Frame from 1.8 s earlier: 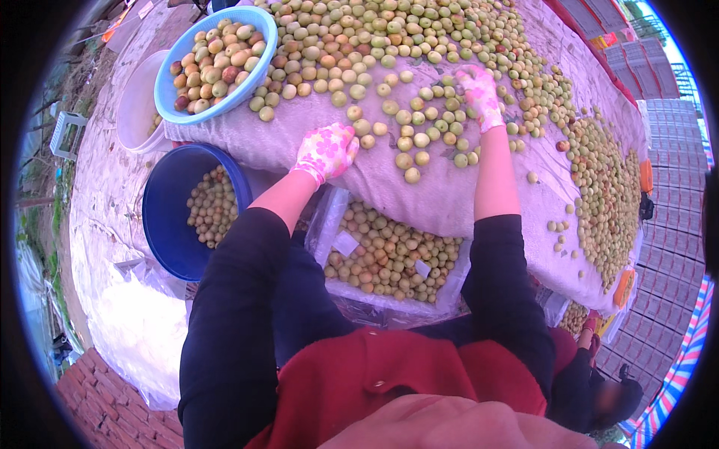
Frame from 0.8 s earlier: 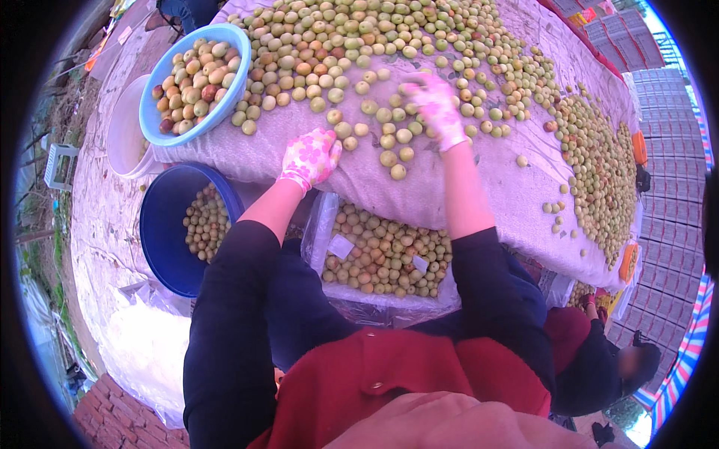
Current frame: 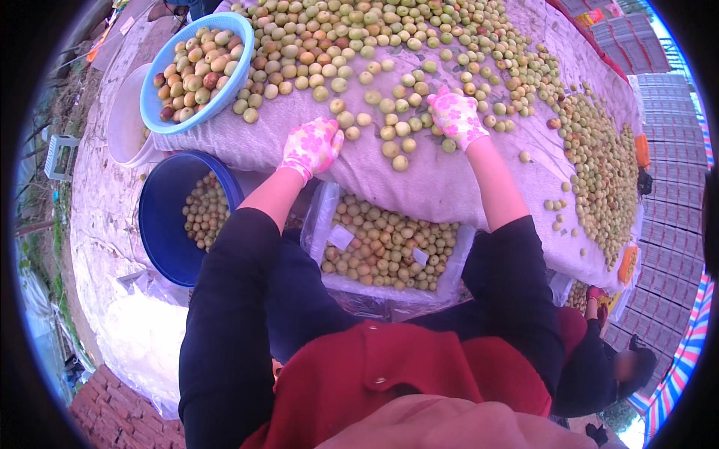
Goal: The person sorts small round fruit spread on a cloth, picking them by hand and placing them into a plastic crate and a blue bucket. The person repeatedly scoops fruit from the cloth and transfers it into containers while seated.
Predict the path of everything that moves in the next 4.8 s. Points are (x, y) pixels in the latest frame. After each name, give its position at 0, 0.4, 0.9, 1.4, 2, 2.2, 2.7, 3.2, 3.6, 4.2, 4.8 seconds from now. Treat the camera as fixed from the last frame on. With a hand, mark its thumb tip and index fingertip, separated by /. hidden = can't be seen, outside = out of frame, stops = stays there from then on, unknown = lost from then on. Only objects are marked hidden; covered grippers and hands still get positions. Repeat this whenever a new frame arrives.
right hand: (431, 112)/(437, 106) (321, 132)/(313, 118) (377, 123)/(390, 113) (416, 118)/(424, 108) (349, 119)/(343, 95) (457, 91)/(459, 83) (468, 99)/(477, 87) (293, 158)/(283, 138) (477, 83)/(485, 75) (490, 79)/(495, 68) (333, 93)/(325, 80)

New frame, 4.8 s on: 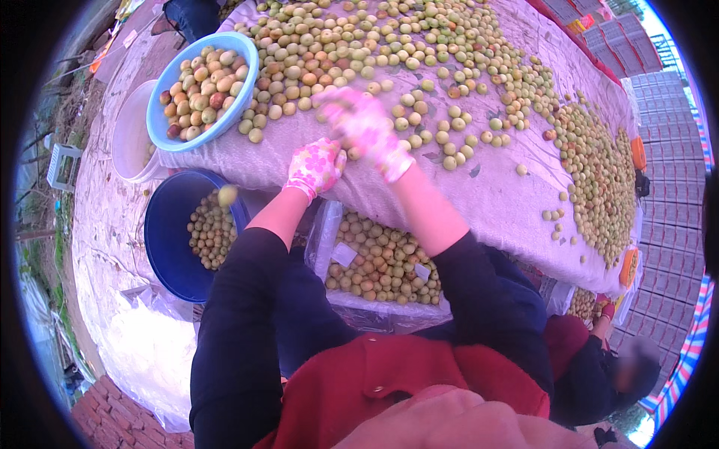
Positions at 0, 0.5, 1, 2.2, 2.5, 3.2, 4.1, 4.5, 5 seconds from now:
right hand: (336, 115)/(327, 102) (398, 84)/(401, 68) (413, 94)/(417, 80) (260, 145)/(250, 127) (321, 112)/(324, 100) (344, 86)/(353, 70) (370, 76)/(368, 69) (376, 72)/(379, 63) (353, 79)/(353, 67)

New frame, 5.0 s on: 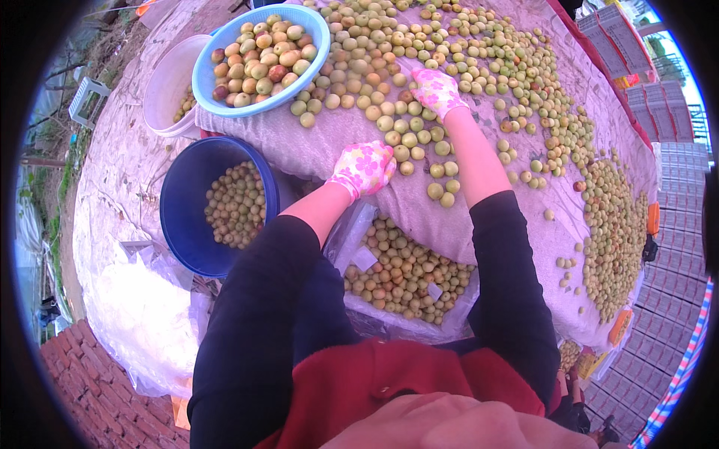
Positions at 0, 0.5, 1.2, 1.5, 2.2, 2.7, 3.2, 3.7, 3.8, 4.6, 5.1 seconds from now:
handful of yellow-green fruit: hidden hidden hidden hidden hidden hidden hidden (380, 94) (306, 113) hidden hidden
right hand: (413, 87)/(415, 76) (401, 99)/(398, 82) (343, 90)/(348, 89) (362, 97)/(368, 89) (390, 61)/(396, 50) (388, 57)/(389, 53) (352, 64)/(354, 55) (377, 74)/(373, 68) (331, 107)/(324, 94) (343, 72)/(341, 63) (404, 47)/(410, 40)

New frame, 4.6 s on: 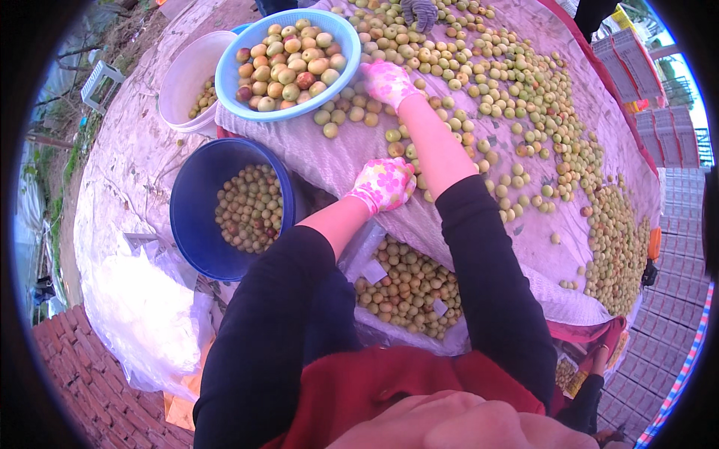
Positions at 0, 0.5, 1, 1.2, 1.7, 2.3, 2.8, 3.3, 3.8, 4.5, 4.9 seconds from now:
handful of yellow-green fruit: hidden hidden (390, 104) (228, 203) hidden hidden hidden hidden hidden hidden hidden
right hand: (367, 84)/(365, 74) (427, 63)/(433, 57) (402, 85)/(390, 85) (375, 87)/(370, 78) (417, 76)/(417, 63) (445, 78)/(439, 66) (443, 64)/(438, 53) (451, 51)/(458, 49) (415, 83)/(400, 78) (454, 113)/(459, 98) (436, 52)/(441, 49)

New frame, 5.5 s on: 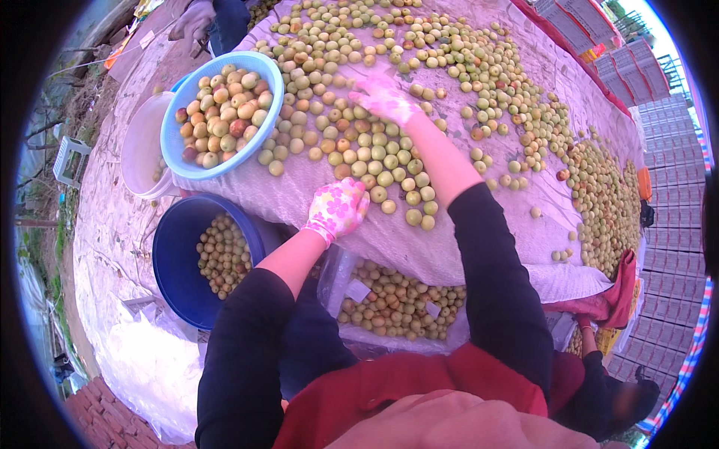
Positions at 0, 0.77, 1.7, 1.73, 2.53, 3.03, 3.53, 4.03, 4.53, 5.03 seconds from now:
round yellowish fruit: (427, 222) (427, 222) (427, 222) (427, 222) (427, 222) (427, 222) (444, 252) hidden hidden hidden
left hand: (366, 198)/(357, 196) (364, 196)/(356, 193) (358, 143)/(355, 122) (358, 137)/(356, 112) (385, 204)/(397, 175) (372, 277)/(398, 254) (382, 275)/(398, 261) (407, 273)/(420, 265) (396, 231)/(397, 220) (400, 252)/(398, 249)
right hand: (356, 96)/(361, 86) (351, 124)/(349, 100) (452, 162)/(458, 148) (451, 161)/(457, 148) (484, 173)/(473, 167) (446, 216)/(448, 199) (444, 249)/(448, 233) (439, 219)/(443, 204) (411, 234)/(418, 215) (405, 203)/(405, 189)

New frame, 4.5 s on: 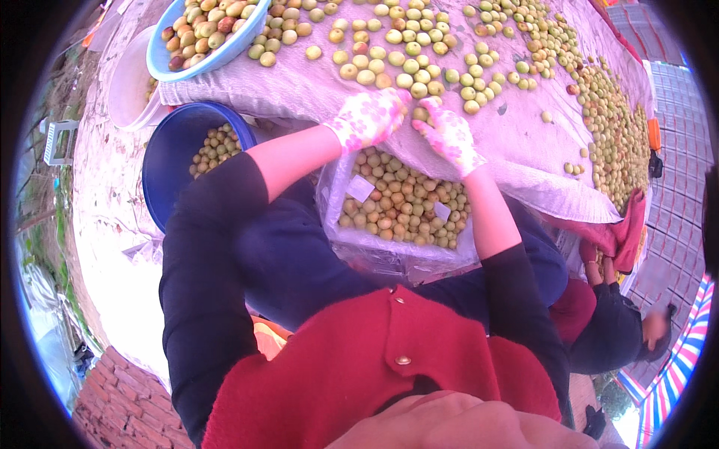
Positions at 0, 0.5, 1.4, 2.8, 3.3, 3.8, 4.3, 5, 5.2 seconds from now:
handful of orange-yellow fruit: hidden hidden hidden hidden (347, 60) (339, 57) (345, 57) (371, 63) (405, 135)
handful of green fruit: hidden hidden hidden hidden hidden hidden hidden (426, 31) (438, 139)
left hand: (400, 117)/(401, 107) (405, 138)/(403, 137) (370, 98)/(361, 86) (331, 48)/(337, 31) (360, 43)/(356, 44) (350, 32)/(359, 41) (344, 35)/(359, 46) (365, 41)/(385, 57) (405, 111)/(413, 123)
right hand: (416, 123)/(422, 105) (408, 89)/(407, 76) (374, 76)/(374, 61) (365, 52)/(360, 43) (429, 11)/(425, 6) (426, 41)/(423, 34) (388, 19)/(389, 6) (408, 38)/(413, 26) (450, 119)/(437, 106)

